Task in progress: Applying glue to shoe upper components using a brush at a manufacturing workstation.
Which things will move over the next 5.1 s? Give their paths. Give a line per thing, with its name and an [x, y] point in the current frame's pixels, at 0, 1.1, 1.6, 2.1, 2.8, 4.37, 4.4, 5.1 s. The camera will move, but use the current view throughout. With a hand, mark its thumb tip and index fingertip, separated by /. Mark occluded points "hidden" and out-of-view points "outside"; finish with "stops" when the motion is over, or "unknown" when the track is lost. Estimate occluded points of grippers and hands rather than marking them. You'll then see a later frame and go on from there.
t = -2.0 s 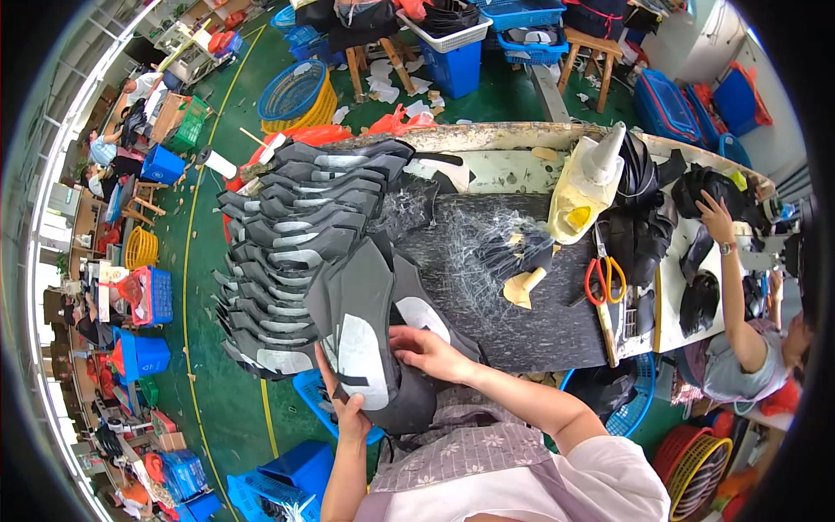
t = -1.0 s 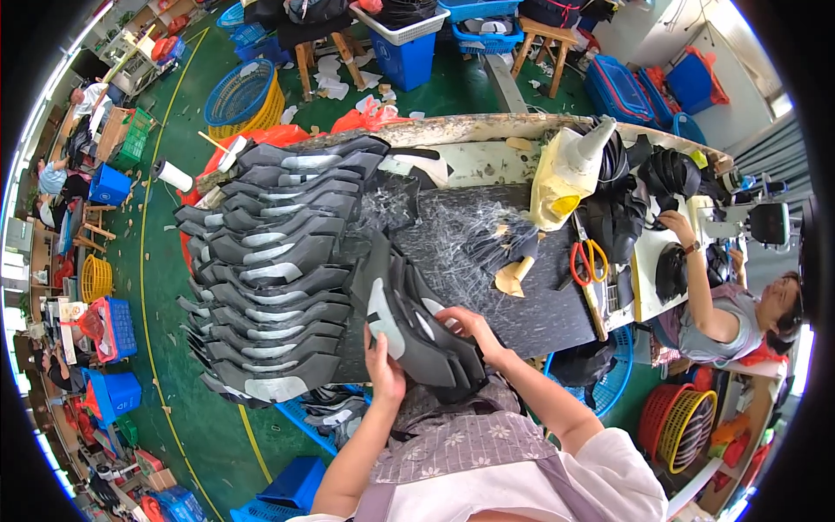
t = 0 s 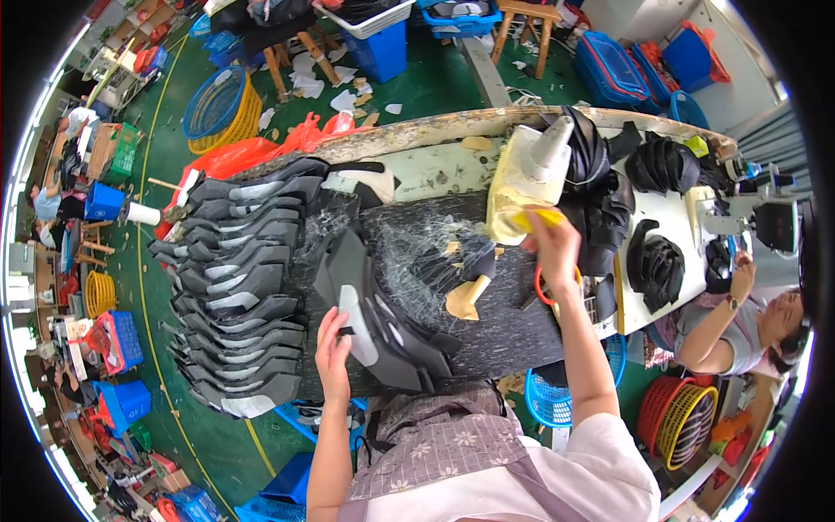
yellow glue brush: [538, 218] [426, 328] [435, 359] [438, 318] [427, 316] [447, 364] [455, 363] [389, 287]
black shoe upper with grey patch: [361, 320] [365, 311] [362, 312] [361, 319] [241, 274] [230, 223] stops
left hand: [351, 338]/[340, 315] [364, 325]/[352, 300] [358, 323]/[348, 296] [349, 329]/[344, 299] [206, 299]/[202, 280] [357, 330]/[347, 313] [357, 329]/[347, 312] [347, 338]/[346, 317]
right hand: [533, 220]/[531, 212] [423, 311]/[429, 317] [420, 370]/[429, 359] [434, 326]/[435, 320] [424, 312]/[427, 311] [436, 373]/[443, 364] [439, 370]/[447, 362] [386, 289]/[391, 290]

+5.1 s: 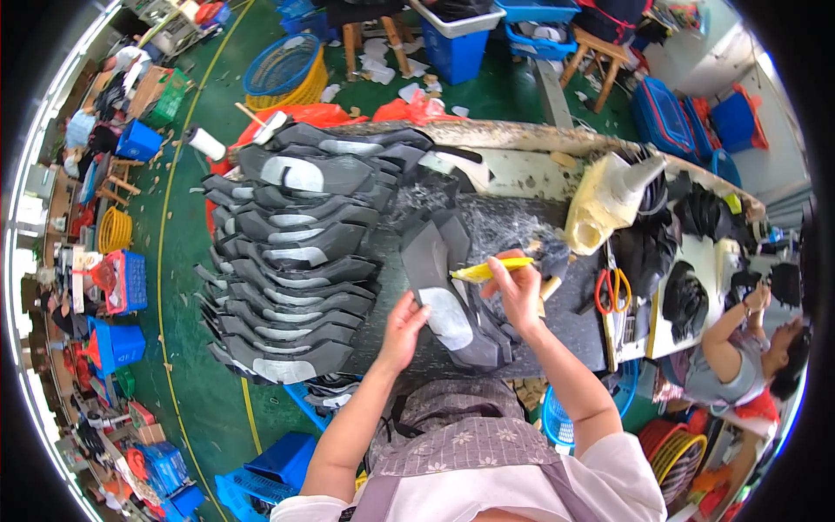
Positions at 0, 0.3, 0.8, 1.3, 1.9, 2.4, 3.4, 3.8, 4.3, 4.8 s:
yellow glue brush: [491, 268] [488, 279] [616, 260] [523, 268] [502, 357] [478, 308] [521, 296] [571, 239] [618, 245] [445, 252]
black shoe upper with grey patch: [444, 300] [320, 253] [312, 183] [312, 183] [312, 183] [312, 183] hidden hidden hidden hidden
black shoe upper with grey patch: hidden [461, 298] [461, 298] [455, 297] [452, 299] [452, 292] [274, 202] [299, 195] stops
black shoe upper with grey patch: hidden hidden hidden hidden hidden hidden [434, 302] [453, 304] stops
left hand: [430, 313]/[431, 292] [289, 261]/[280, 234] [269, 208]/[259, 201] [440, 305]/[426, 270] [438, 305]/[423, 270] [432, 294]/[431, 273] [233, 213]/[230, 209] [422, 303]/[408, 279] [438, 301]/[420, 276] [439, 303]/[429, 279]
right hand: [486, 270]/[487, 272] [484, 276]/[489, 277] [609, 253]/[609, 256] [537, 262]/[531, 263] [492, 360]/[501, 354] [478, 302]/[479, 307] [534, 294]/[532, 293] [567, 235]/[567, 236] [615, 237]/[609, 244] [445, 250]/[449, 247]

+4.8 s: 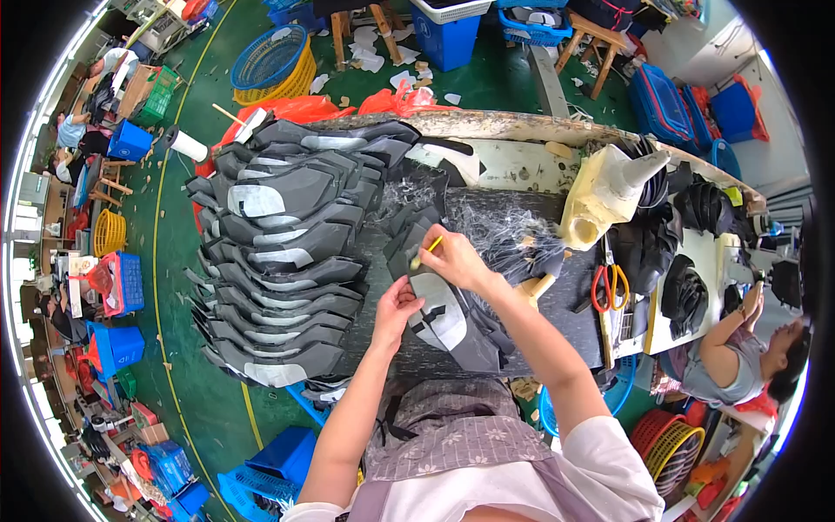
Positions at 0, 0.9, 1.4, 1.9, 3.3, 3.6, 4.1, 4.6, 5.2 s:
yellow glue brush: [427, 251] [526, 344] [509, 349] [457, 297] [463, 248] [484, 299] [521, 345] [498, 342] [514, 284]
black shoe upper with grey patch: [441, 303] [436, 303] [434, 312] [430, 333] [275, 221] stops
black shoe upper with grey patch: hidden hidden hidden hidden [443, 297] [440, 300] [431, 299] [438, 297] [280, 258]
left hand: [423, 303]/[413, 278] [424, 315]/[417, 289] [417, 321]/[415, 301] [418, 353]/[414, 342] [423, 302]/[412, 285] [430, 306]/[417, 286] [423, 306]/[415, 290] [430, 302]/[423, 281] [244, 267]/[232, 256]
right hand: [426, 250]/[431, 246] [515, 342]/[520, 340] [502, 350]/[506, 345] [458, 299]/[464, 297] [457, 245]/[462, 246] [481, 288]/[485, 291] [511, 340]/[518, 338] [492, 340]/[496, 335] [521, 273]/[517, 277]

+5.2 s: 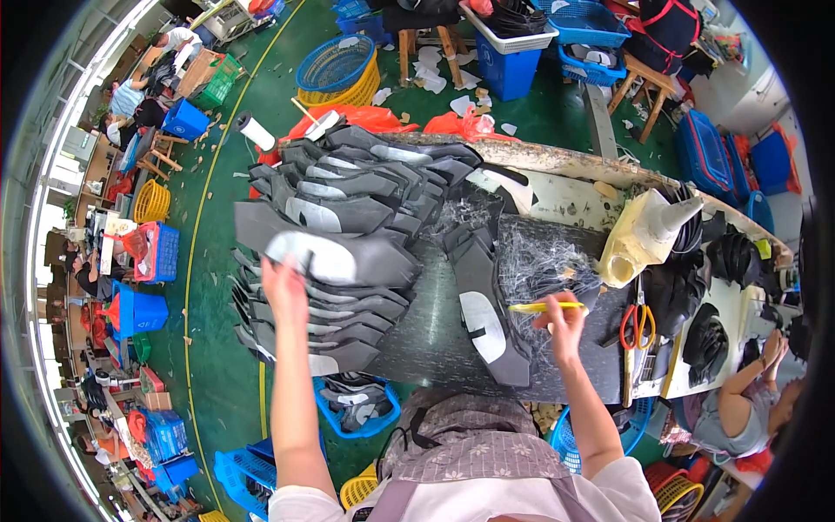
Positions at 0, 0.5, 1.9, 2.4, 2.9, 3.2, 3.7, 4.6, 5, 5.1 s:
yellow glue brush: [545, 307] [625, 261] [594, 266] [537, 358] [557, 333] [589, 297] [597, 275] [516, 331] [523, 359] [535, 366]
black shoe upper with grey patch: [326, 254] [314, 236] [314, 236] [314, 236] [314, 236] hidden hidden hidden hidden hidden
black shoe upper with grey patch: [483, 316] [483, 316] [484, 313] [477, 314] [490, 346] [352, 297] [306, 251] stops
left hand: [291, 257]/[280, 245] [428, 317]/[424, 298] [465, 323]/[453, 300] [458, 318]/[449, 286] [474, 354]/[480, 341] [323, 303]/[295, 280] [395, 304]/[393, 285] [454, 312]/[448, 292] stops
right hand: [553, 297]/[549, 301] [622, 257]/[625, 262] [587, 267]/[591, 265] [528, 358]/[532, 356] [555, 327]/[553, 329] [596, 293]/[591, 296] [602, 264]/[596, 273] [507, 333]/[513, 328] [519, 363]/[526, 359] [527, 358]/[534, 359]

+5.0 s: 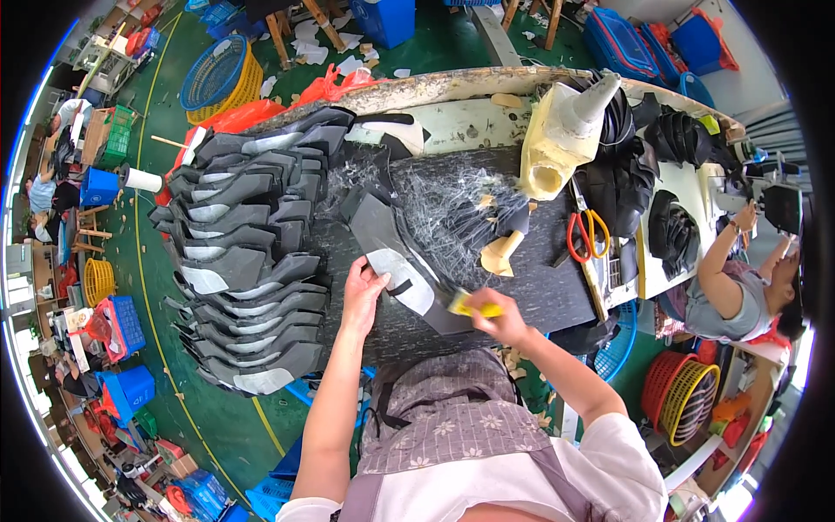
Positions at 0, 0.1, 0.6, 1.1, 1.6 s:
yellow glue brush: [475, 308] [491, 310] [470, 307] [567, 188] [573, 181]
black shoe upper with grey patch: [398, 270] [396, 273] [392, 278] [204, 299] [218, 293]
left hand: [387, 277]/[376, 256] [386, 281]/[372, 259] [387, 292]/[374, 269] [181, 315]/[170, 306] [385, 293]/[376, 273]
right hand: [471, 312]/[477, 306] [480, 305]/[488, 303] [464, 308]/[467, 300] [548, 182]/[550, 183] [568, 173]/[566, 181]

